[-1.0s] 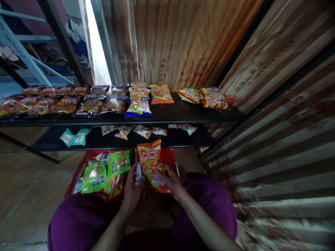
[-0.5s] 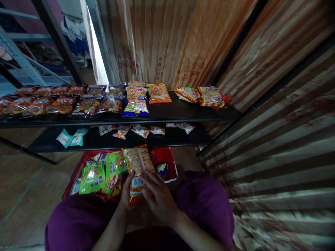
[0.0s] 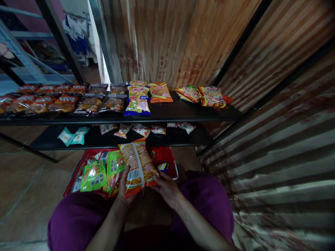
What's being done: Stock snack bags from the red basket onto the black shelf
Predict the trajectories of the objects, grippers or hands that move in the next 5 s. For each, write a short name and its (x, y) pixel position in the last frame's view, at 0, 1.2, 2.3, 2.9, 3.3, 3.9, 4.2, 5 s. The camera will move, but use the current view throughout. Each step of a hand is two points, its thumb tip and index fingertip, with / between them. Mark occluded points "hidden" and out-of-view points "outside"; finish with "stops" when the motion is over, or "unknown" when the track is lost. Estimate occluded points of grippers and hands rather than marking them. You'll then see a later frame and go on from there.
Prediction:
orange snack bag: (138, 166) (142, 165) (140, 166) (137, 162) (145, 163) (164, 164) (166, 156) (180, 133)
right hand: (154, 175)/(153, 171) (158, 180)/(155, 173) (155, 177)/(153, 167) (151, 179)/(151, 164) (145, 188)/(152, 163) (173, 179)/(167, 175) (180, 175)/(174, 158) (194, 148)/(188, 138)

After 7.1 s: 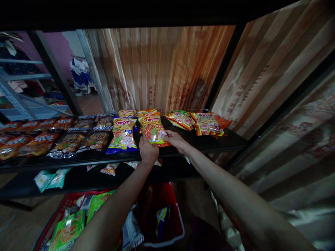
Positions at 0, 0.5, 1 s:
left hand: (153, 145)/(145, 133) (152, 127)/(141, 124) (153, 126)/(143, 123)
right hand: (161, 137)/(159, 132) (163, 125)/(165, 124) (161, 119)/(159, 121)

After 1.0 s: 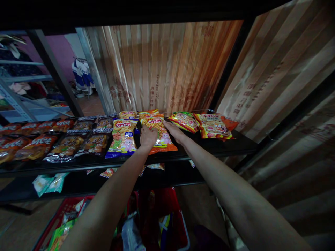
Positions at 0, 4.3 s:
left hand: (154, 128)/(143, 125) (143, 235)/(144, 229)

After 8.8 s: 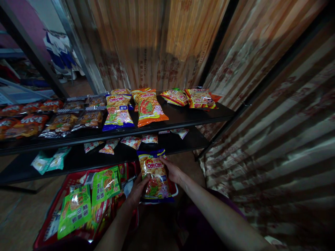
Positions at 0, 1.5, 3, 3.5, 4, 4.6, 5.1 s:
yellow snack bag with blue edges: (154, 176) (157, 166) (149, 174) (151, 176) (142, 166) (141, 170) (143, 176)
left hand: (150, 175)/(152, 170) (142, 178)/(143, 175) unknown
right hand: (158, 157)/(154, 160) (160, 164)/(158, 165) (158, 164)/(155, 165) (157, 164)/(155, 166) (158, 178)/(156, 172) (160, 185)/(156, 178) (162, 174)/(157, 168)

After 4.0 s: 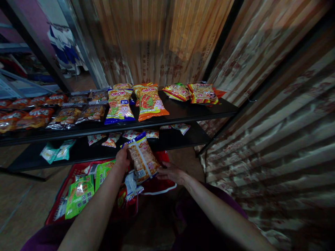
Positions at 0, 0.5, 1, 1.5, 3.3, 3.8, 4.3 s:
yellow snack bag with blue edges: (142, 159) (141, 162) (142, 168) (151, 170) (151, 156) (149, 157) (147, 156)
right hand: (156, 169)/(156, 165) (158, 176)/(155, 171) (161, 166)/(156, 161) (161, 150)/(159, 151) (157, 156)/(154, 157) (157, 156)/(155, 156) (156, 160)/(159, 149)

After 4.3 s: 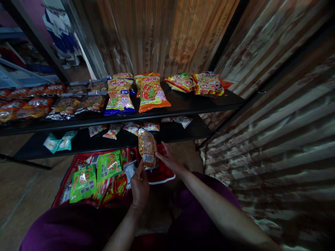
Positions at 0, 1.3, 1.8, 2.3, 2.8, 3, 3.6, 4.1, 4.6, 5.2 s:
yellow snack bag with blue edges: (148, 148) (162, 142) (155, 148) (153, 152) (153, 152) (154, 153) (156, 153) (158, 153) (152, 158) (148, 160)
left hand: (145, 170)/(145, 161) (146, 166)/(146, 166) (149, 166)/(148, 168) (150, 170)/(149, 171) (151, 173)/(155, 173) (151, 176)/(155, 174) (141, 169)/(144, 162) (147, 158)/(149, 157) (145, 154)/(144, 154) (135, 151)/(139, 150)
right hand: (156, 152)/(160, 141) (166, 143)/(158, 144) (161, 148)/(153, 149) (160, 149)/(151, 151) (163, 145)/(151, 151) (162, 147)/(151, 151) (161, 150)/(154, 151) (159, 152)/(153, 151) (158, 152)/(153, 153) (157, 156)/(154, 154)

